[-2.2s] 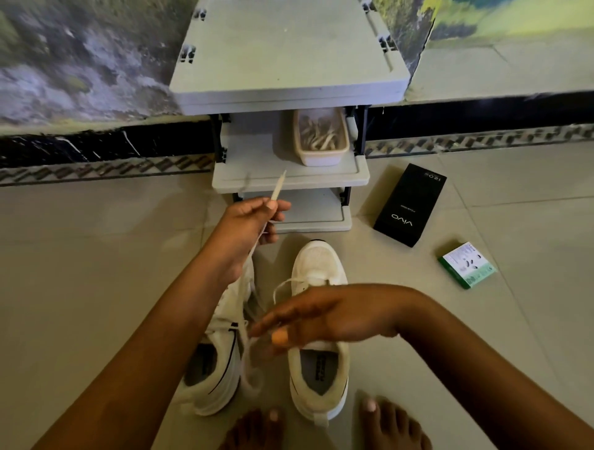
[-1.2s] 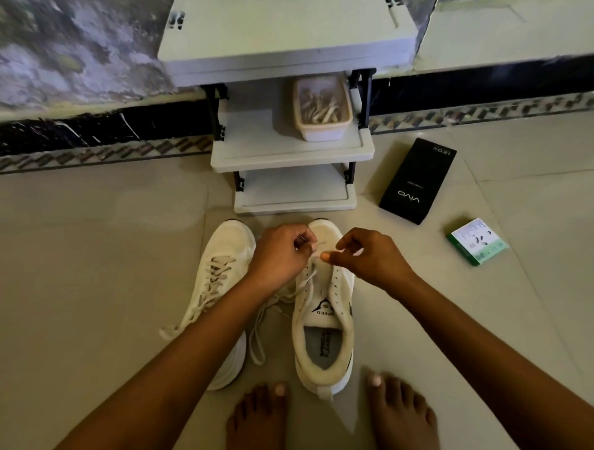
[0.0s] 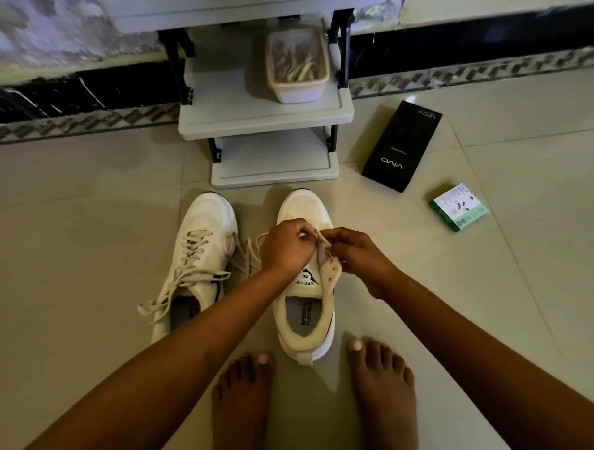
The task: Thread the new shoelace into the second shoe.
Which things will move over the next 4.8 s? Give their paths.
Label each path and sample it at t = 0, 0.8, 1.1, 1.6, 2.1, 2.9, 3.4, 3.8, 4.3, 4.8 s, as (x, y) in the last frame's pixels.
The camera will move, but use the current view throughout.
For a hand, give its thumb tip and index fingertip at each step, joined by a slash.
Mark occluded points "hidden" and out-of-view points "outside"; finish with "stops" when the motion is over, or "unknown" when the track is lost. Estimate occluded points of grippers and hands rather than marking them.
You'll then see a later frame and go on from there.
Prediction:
white shoelace: (251, 255) (248, 255) (248, 251) (245, 247) (245, 252) (303, 241) (316, 236) (315, 234) (250, 255) (247, 258)
right hand: (331, 247)/(316, 236) (317, 241)/(317, 239) (318, 242)/(322, 235) (316, 244)/(323, 235) (313, 246)/(321, 235) (303, 244)/(318, 237) (320, 237)/(315, 231) (320, 239)/(315, 229) (315, 244)/(315, 231) (315, 245)/(314, 230)

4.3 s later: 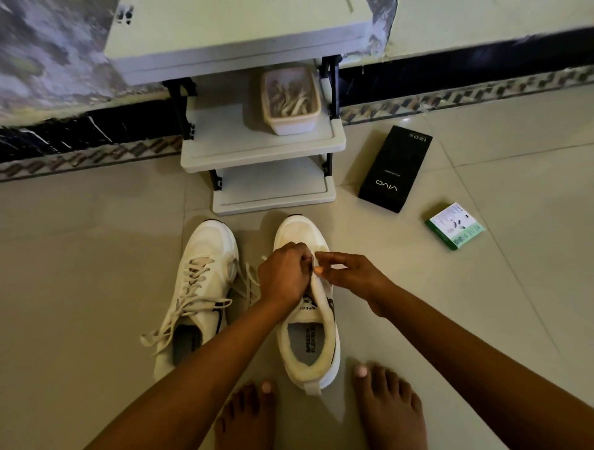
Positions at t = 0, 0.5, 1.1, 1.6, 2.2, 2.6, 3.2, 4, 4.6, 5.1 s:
white shoelace: (251, 280) (248, 284) (309, 269) (310, 257) (304, 260) (324, 235) (340, 186) (342, 236) (290, 262) (256, 224)
left hand: (307, 254)/(309, 257) (310, 250)/(311, 253) (313, 259)/(318, 258) (325, 278)/(307, 239) (320, 277)/(306, 244) (320, 277)/(303, 242) (318, 277)/(300, 240) (316, 275)/(302, 241) (277, 262)/(276, 266) (234, 202)/(246, 209)
right hand: (314, 268)/(314, 254) (314, 269)/(313, 254) (311, 267)/(316, 256) (328, 246)/(322, 245) (318, 240)/(325, 248) (314, 181)/(318, 192) (375, 134)/(363, 157) (360, 214)/(354, 212) (295, 273)/(301, 239) (295, 270)/(303, 239)

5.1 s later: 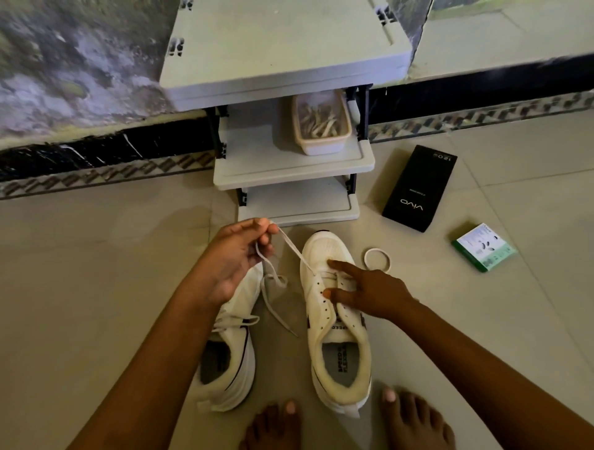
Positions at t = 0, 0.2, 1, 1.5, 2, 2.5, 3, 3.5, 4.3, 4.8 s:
white sneaker: (335, 323) (335, 322) hidden hidden hidden hidden hidden hidden hidden (353, 344)
white shoelace: (288, 243) (289, 235) (230, 219) hidden hidden hidden hidden hidden (334, 284) (334, 277)
left hand: (267, 221)/(279, 229) (265, 209)/(281, 210) (217, 46)/(260, 13) unknown
right hand: (323, 289)/(328, 257) (321, 289)/(328, 257) outside unknown

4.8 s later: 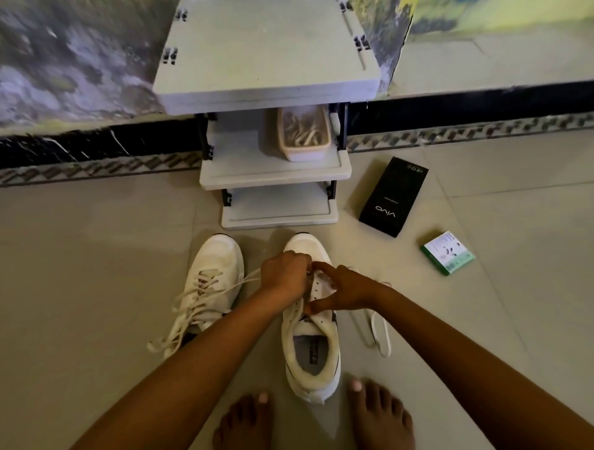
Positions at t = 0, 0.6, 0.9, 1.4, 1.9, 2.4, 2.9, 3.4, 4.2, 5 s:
white shoelace: (311, 276) (290, 271) (292, 272) (313, 267) (300, 270) (297, 269) (300, 273) (293, 271) (302, 272) (325, 272)
left hand: (310, 274)/(307, 260) (285, 267)/(283, 259) (301, 270)/(292, 263) (301, 260)/(301, 259) (307, 267)/(303, 260) (296, 263)/(295, 266) (293, 266)/(287, 259) (275, 255)/(278, 264) (276, 248)/(287, 250) (271, 182)/(277, 177)
right hand: (304, 310)/(309, 263) (304, 307)/(312, 263) (298, 300)/(297, 255) (300, 287)/(309, 258) (294, 287)/(303, 255) (294, 287)/(303, 255) (295, 290)/(305, 257) (295, 290)/(305, 256) (328, 254)/(321, 269) (322, 187)/(319, 185)

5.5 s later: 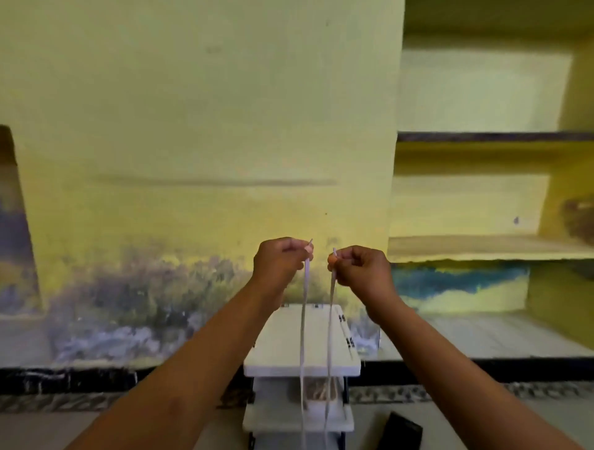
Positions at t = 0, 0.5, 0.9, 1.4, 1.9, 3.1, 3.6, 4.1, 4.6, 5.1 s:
white shoelace: (316, 343) (325, 331) (325, 326) (328, 318) (279, 399) outside outside outside outside (309, 435)
left hand: (309, 249)/(314, 250) (323, 216)/(326, 215) (320, 212)/(324, 211) (326, 209)/(333, 209) (303, 303)/(300, 311) outside outside outside (291, 446)/outside (291, 289)/(298, 289)
right hand: (329, 259)/(330, 263) (334, 225)/(335, 232) (332, 226)/(333, 231) (326, 228)/(326, 235) (335, 342)/(341, 352) outside outside outside (356, 437)/outside (342, 298)/(339, 303)

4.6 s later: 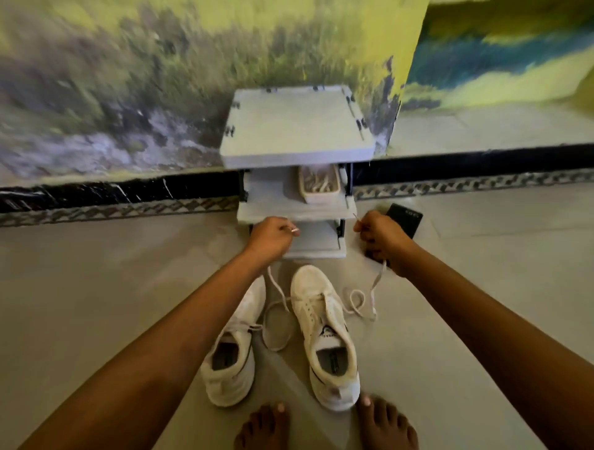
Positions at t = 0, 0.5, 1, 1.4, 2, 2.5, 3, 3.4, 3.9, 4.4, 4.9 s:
white shoelace: (320, 296) (308, 208) outside outside (317, 95) (260, 289) (278, 328) (284, 323) (285, 319) (283, 369) (285, 371)
left hand: (289, 232)/(299, 238) outside unknown
right hand: (362, 220)/(354, 231) outside unknown

